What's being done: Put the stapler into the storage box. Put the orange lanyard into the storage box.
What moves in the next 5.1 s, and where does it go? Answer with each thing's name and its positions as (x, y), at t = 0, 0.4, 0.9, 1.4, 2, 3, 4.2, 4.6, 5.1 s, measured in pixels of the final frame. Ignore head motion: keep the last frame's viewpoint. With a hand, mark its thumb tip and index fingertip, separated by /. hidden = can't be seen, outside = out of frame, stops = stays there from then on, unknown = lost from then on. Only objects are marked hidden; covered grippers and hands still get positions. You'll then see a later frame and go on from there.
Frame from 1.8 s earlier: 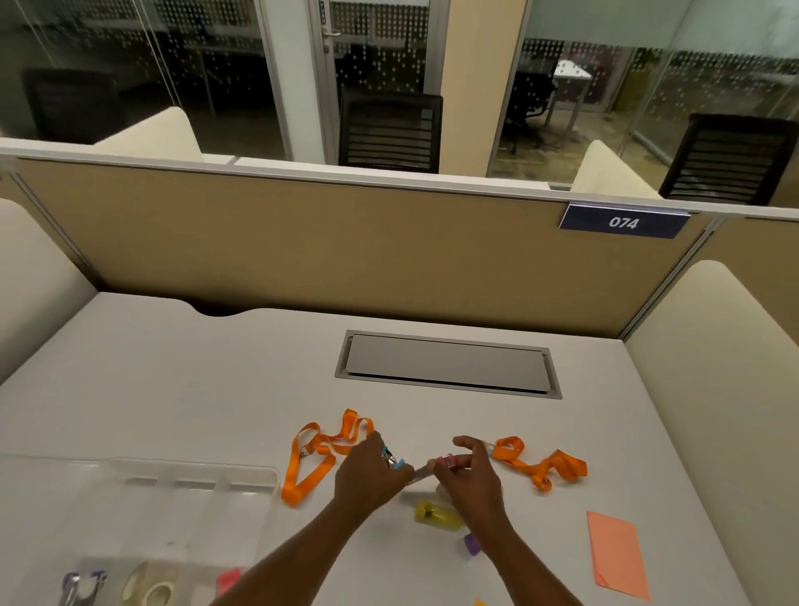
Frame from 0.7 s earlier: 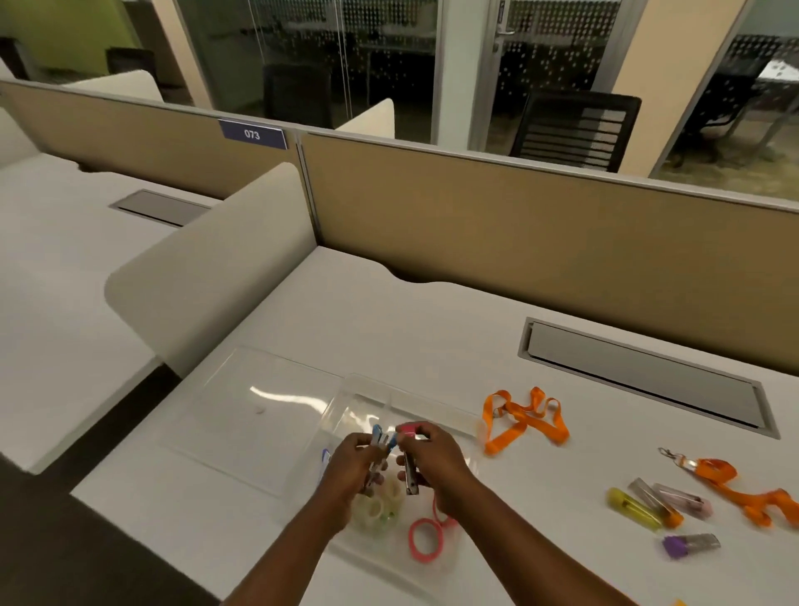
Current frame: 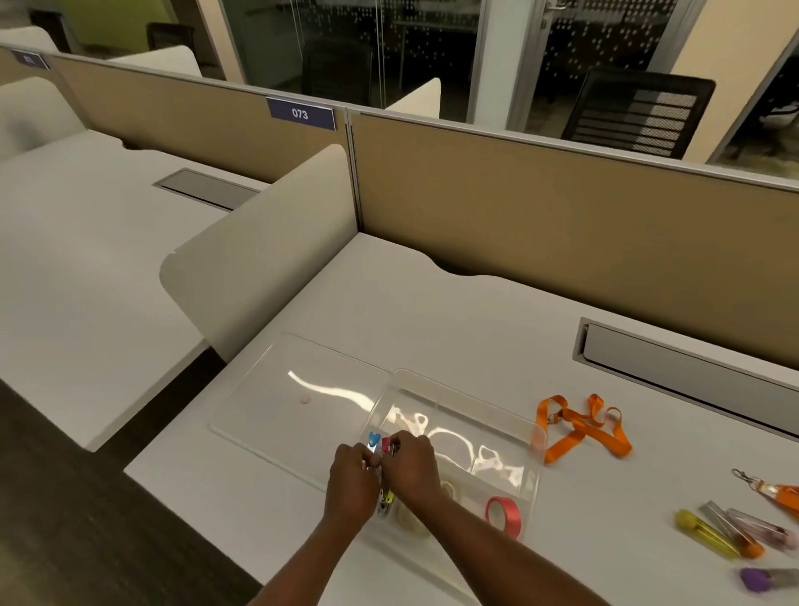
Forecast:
small pink and silver stapler: (387, 465) (387, 473) (395, 480) stops
orange lanyard: (582, 426) (582, 426) (582, 426) (582, 426) (592, 427) (747, 469) (767, 536) (747, 541) (748, 449)
orange lanyard: (777, 492) (777, 492) (777, 492) (777, 492) (777, 492) (777, 492) outside outside (749, 472)
left hand: (368, 467)/(375, 466) (383, 461)/(381, 454) (491, 463)/(490, 453) (638, 501)/(624, 483) (628, 475)/(615, 450) outside/(770, 380) (778, 522)/(766, 545) (758, 512)/(746, 534) (792, 417)/(737, 422)
right hand: (385, 454)/(386, 456) (389, 451)/(394, 436) (494, 451)/(491, 443) (663, 510)/(657, 502) (750, 552)/(748, 549) (729, 494)/(709, 498) outside outside outside

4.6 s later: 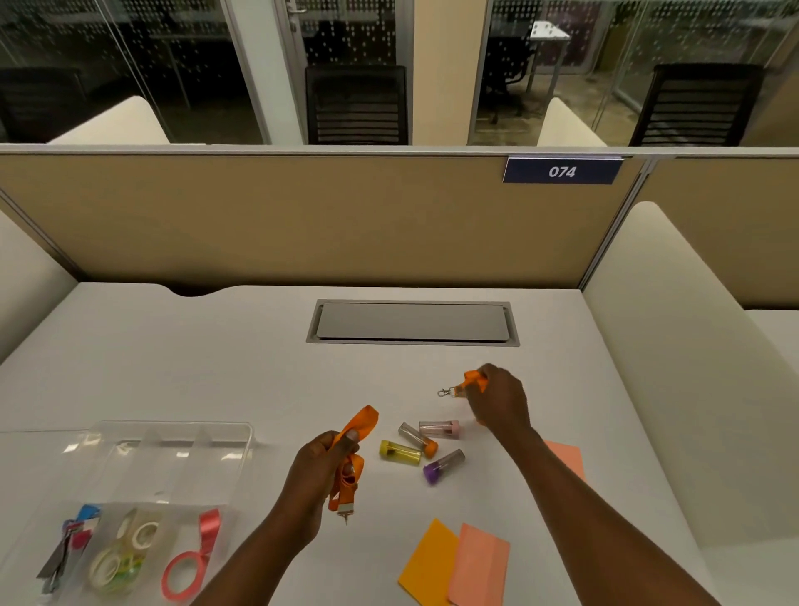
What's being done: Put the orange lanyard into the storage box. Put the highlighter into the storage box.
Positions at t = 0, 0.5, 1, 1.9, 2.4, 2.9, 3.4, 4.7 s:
orange lanyard: (351, 457) (294, 389) (212, 435) (73, 448) (86, 440) (95, 450) (108, 457) (105, 465)
orange lanyard: (472, 382) (344, 404) (235, 448) (80, 452) (92, 442) (100, 451) (113, 460) (105, 471)
left hand: (352, 431)/(355, 452) (267, 358)/(300, 368) (223, 440)/(231, 426) (42, 439)/(44, 405) (58, 445)/(55, 416) (81, 458)/(79, 445) (105, 481)/(116, 472) (383, 480)/(382, 444)
right hand: (470, 378)/(473, 378) (338, 383)/(341, 383) (196, 383)/(208, 384) (61, 422)/(35, 451) (72, 431)/(91, 433) (78, 437)/(84, 438) (100, 445)/(99, 453) (412, 485)/(415, 478)

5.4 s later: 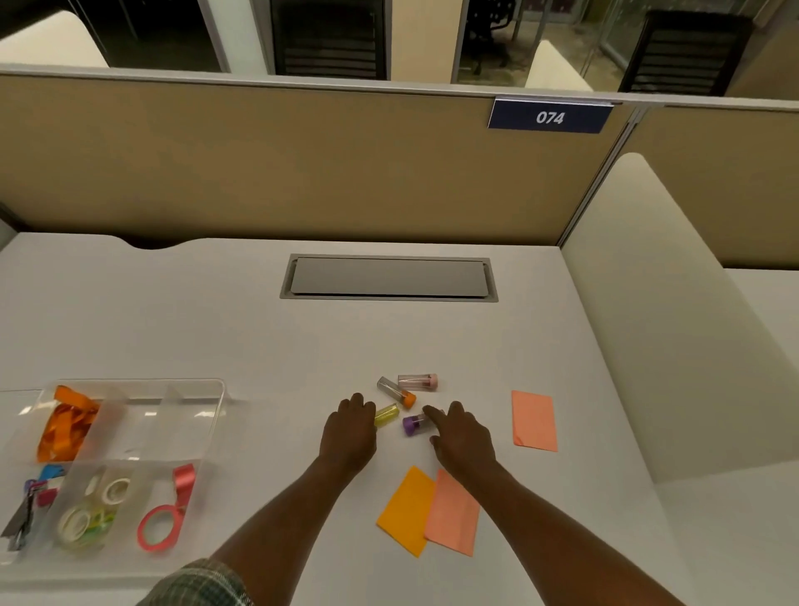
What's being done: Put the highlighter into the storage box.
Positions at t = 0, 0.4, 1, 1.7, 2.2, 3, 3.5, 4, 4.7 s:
yellow highlighter tube: (385, 416) (369, 437) (260, 427) (171, 424) (177, 436) stops
purple-capped highlighter tube: (418, 424) (413, 440) (283, 402) (191, 412) (193, 427) (209, 424) stops
orange-capped highlighter tube: (396, 391) (396, 391) (396, 391) (396, 391) (396, 391) (396, 391) (396, 391) (367, 401) (317, 418)
pink-capped highlighter tube: (418, 381) (418, 381) (418, 381) (418, 381) (418, 381) (418, 381) (418, 381) (417, 397) (366, 398)
left hand: (364, 439)/(366, 429) (351, 447)/(351, 435) (243, 417)/(254, 422) (151, 381)/(173, 397) (157, 370)/(188, 401) (287, 394)/(291, 410) (391, 416)/(392, 378) (381, 418)/(392, 400) (320, 430)/(317, 423)
right hand: (434, 436)/(429, 405) (419, 450)/(427, 438) (270, 420)/(267, 415) (159, 404)/(167, 393) (177, 390)/(156, 409) (305, 401)/(300, 410) (423, 398)/(427, 369) (433, 399)/(423, 386) (356, 404)/(369, 390)

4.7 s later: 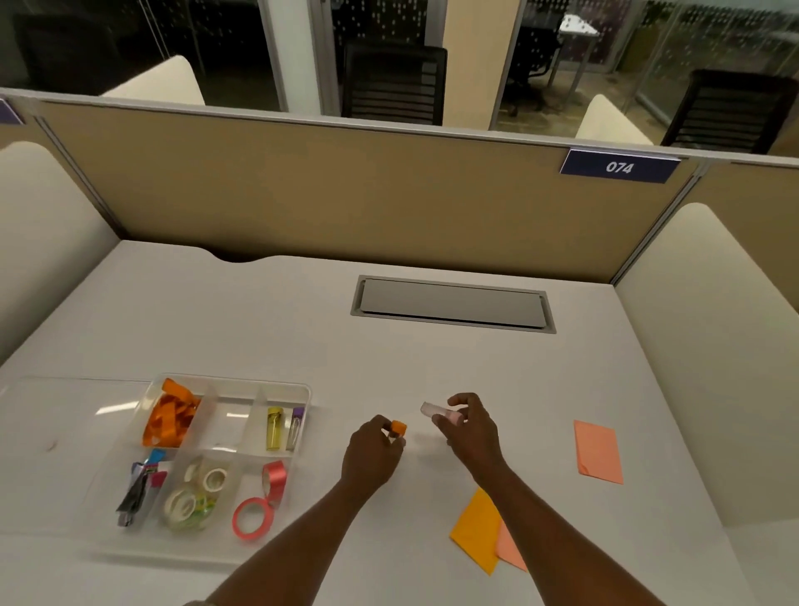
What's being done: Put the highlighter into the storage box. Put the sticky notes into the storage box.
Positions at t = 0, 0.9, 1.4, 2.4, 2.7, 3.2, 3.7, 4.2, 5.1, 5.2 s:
orange-capped highlighter tube: (393, 429) (261, 411) (271, 410) (269, 424) stops
pink-capped highlighter tube: (441, 414) (288, 409) (290, 420) (284, 416) stops
yellow-orange sticky note pad: (476, 531) (476, 531) (476, 531) (476, 531) (476, 531) (476, 531) (475, 519) (430, 427) (311, 368) (291, 363)
salmon pink sticky note pad: (509, 547) (509, 547) (509, 547) (509, 547) (509, 547) (509, 547) (518, 517) (487, 421) (360, 382) (345, 376)
left hand: (401, 439)/(396, 433) (262, 411)/(253, 402) (268, 406)/(263, 395) (435, 470)/(428, 467) (489, 527)/(478, 476) (477, 540)/(481, 475) (473, 494)/(468, 482) (408, 410)/(412, 394) (292, 387)/(291, 380) (285, 389)/(284, 382)
right hand: (435, 417)/(447, 406) (266, 411)/(283, 394) (278, 406)/(285, 392) (464, 473)/(470, 463) (513, 511)/(531, 482) (520, 542)/(540, 493) (522, 501)/(529, 489) (515, 428)/(507, 415) (381, 394)/(385, 388) (364, 394)/(369, 387)

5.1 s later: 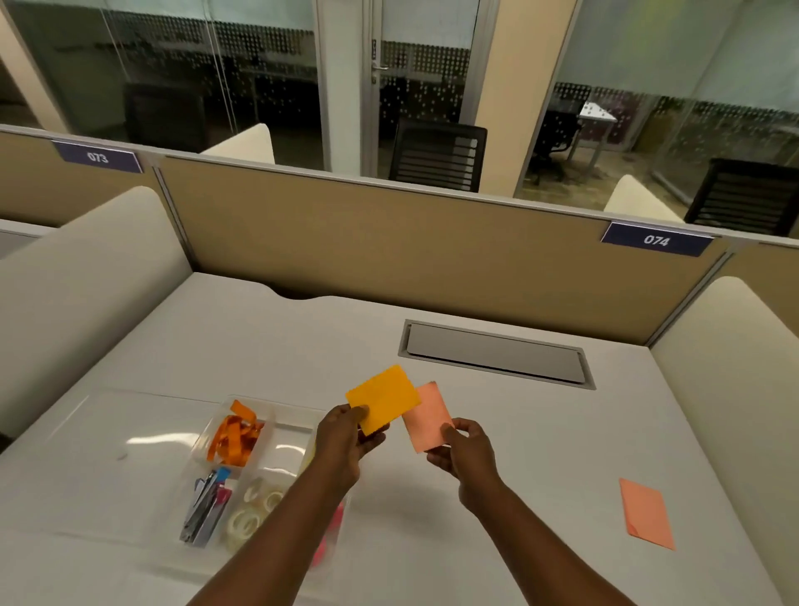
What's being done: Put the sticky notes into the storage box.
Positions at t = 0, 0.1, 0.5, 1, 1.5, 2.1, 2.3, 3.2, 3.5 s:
yellow-orange sticky note pad: (383, 399) (365, 392) (349, 401) (322, 409) (292, 415) (288, 441) (294, 443) (283, 447) (283, 447)
salmon pink sticky note pad: (427, 416) (414, 409) (379, 403) (340, 410) (304, 422) hidden hidden hidden hidden
left hand: (365, 415)/(363, 408) (358, 416)/(356, 410) (332, 417)/(329, 409) (292, 411)/(295, 414) (268, 418)/(269, 423) (256, 433)/(259, 437) (264, 439)/(269, 446) (323, 442)/(318, 436) (395, 454)/(389, 445)
right hand: (444, 429)/(446, 424) (429, 428)/(431, 423) (386, 425)/(387, 410) (338, 427)/(332, 417) (307, 417)/(296, 426) (310, 447)/(309, 447) (309, 452)/(310, 450) (333, 453)/(332, 446) (404, 459)/(401, 452)

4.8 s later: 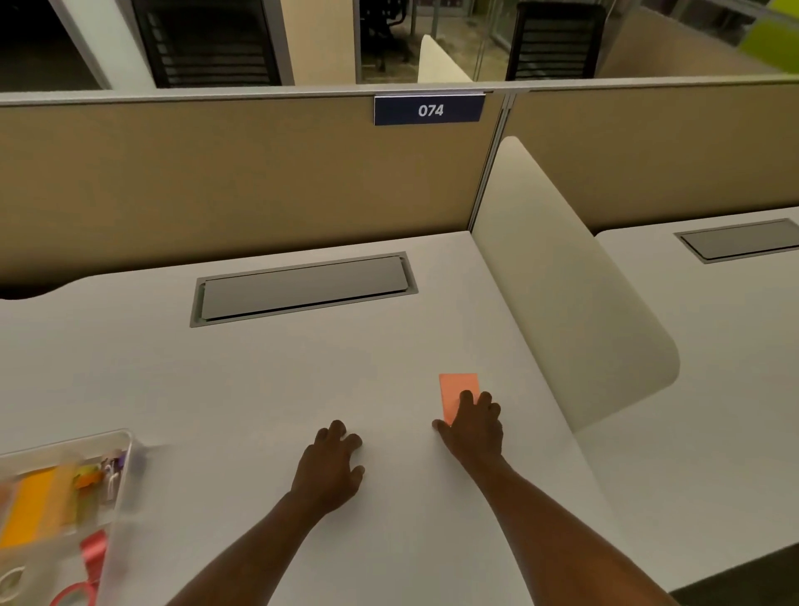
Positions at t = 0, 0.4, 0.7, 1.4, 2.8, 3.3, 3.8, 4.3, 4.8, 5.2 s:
salmon pink sticky note pad: (459, 395) (449, 393) (431, 402) (423, 433) (162, 499) (44, 511) outside (14, 503) (4, 515) (4, 515)
left hand: (363, 465)/(359, 440) (363, 465)/(358, 444) (358, 469)/(351, 451) (349, 487)/(343, 469) (128, 475)/(139, 450) outside/(9, 505) outside outside outside outside
right hand: (438, 419)/(465, 399) (446, 444)/(445, 428) (433, 421)/(445, 404) (418, 442)/(454, 423) (173, 468)/(176, 480) (66, 482)/(70, 476) (18, 474)/(21, 467) (47, 471)/(47, 473) (55, 476)/(71, 457) (97, 491)/(125, 455)

